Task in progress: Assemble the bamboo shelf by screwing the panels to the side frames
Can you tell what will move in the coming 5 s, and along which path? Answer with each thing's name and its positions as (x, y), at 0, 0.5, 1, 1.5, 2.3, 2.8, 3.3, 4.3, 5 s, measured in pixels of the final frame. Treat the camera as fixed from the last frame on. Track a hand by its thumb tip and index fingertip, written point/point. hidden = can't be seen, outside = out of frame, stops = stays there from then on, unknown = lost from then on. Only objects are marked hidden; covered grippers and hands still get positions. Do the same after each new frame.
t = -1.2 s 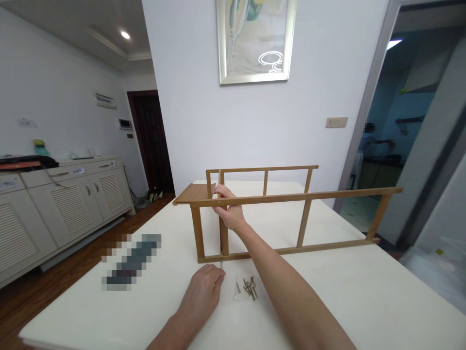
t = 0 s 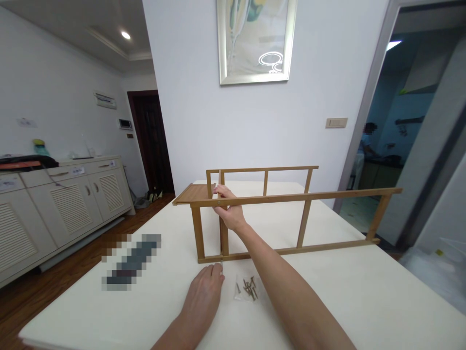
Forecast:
left hand: (216, 273)/(222, 275) (217, 276)/(225, 275) (217, 280)/(233, 285) (223, 275)/(227, 283) (219, 265)/(212, 265) (223, 269)/(211, 270) (221, 270)/(221, 268) (221, 276)/(226, 280) (220, 276)/(216, 281)

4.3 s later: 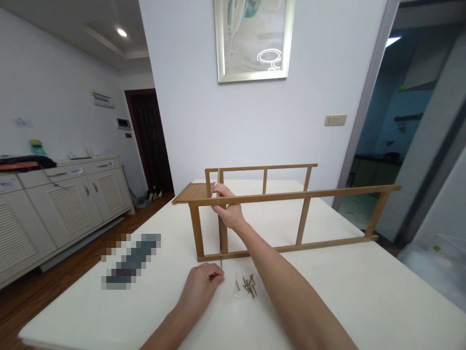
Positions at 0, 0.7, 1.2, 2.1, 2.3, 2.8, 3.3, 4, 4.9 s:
left hand: (221, 274)/(225, 278) (220, 274)/(216, 279) (218, 276)/(219, 277) (217, 276)/(228, 283) (218, 275)/(229, 277) (223, 276)/(230, 281) (217, 262)/(218, 262) (214, 273)/(216, 272) (221, 276)/(228, 276)

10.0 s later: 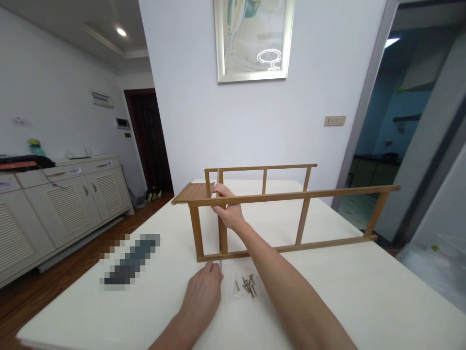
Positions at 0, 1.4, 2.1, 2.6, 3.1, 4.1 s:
small metal hex key: (221, 266) (223, 267) (223, 272) (231, 262) (241, 248) (234, 255)
left hand: (216, 272)/(219, 278) (217, 274)/(225, 272) (218, 275)/(224, 277) (230, 262)/(225, 265) (215, 257)/(218, 258) (213, 248)/(204, 246)
right hand: (213, 203)/(211, 194) (212, 203)/(212, 193) (233, 238)/(230, 236) (234, 267)/(224, 262) (245, 249)/(240, 249) (236, 256)/(234, 257)

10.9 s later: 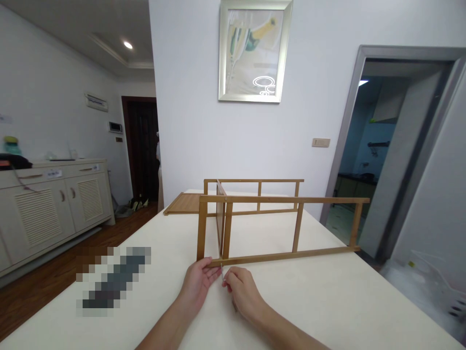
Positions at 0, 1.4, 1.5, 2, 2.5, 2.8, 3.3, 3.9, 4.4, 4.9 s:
bamboo shelf frame assembly: (264, 202) (263, 203) (263, 203) (263, 203) (263, 203) (262, 203) (262, 207) (262, 212) stops
small metal hex key: (223, 275) (222, 272) (222, 272) (221, 272) (221, 272) (220, 273) (219, 277) (211, 289) (226, 229) (221, 224)
left hand: (213, 259)/(211, 259) (212, 259)/(210, 258) (213, 259)/(210, 259) (213, 259)/(210, 258) (212, 259)/(210, 258) (212, 260)/(209, 259) (208, 261)/(204, 260) (207, 251)/(202, 255) (207, 245)/(201, 263) (206, 245)/(200, 264)
right hand: (231, 275)/(225, 287) (232, 281)/(228, 284) (232, 282)/(227, 286) (228, 281)/(225, 285) (227, 282)/(226, 288) (227, 282)/(224, 285) (226, 291)/(222, 295) (219, 298)/(220, 302) (233, 240)/(228, 246) (227, 228)/(223, 235)

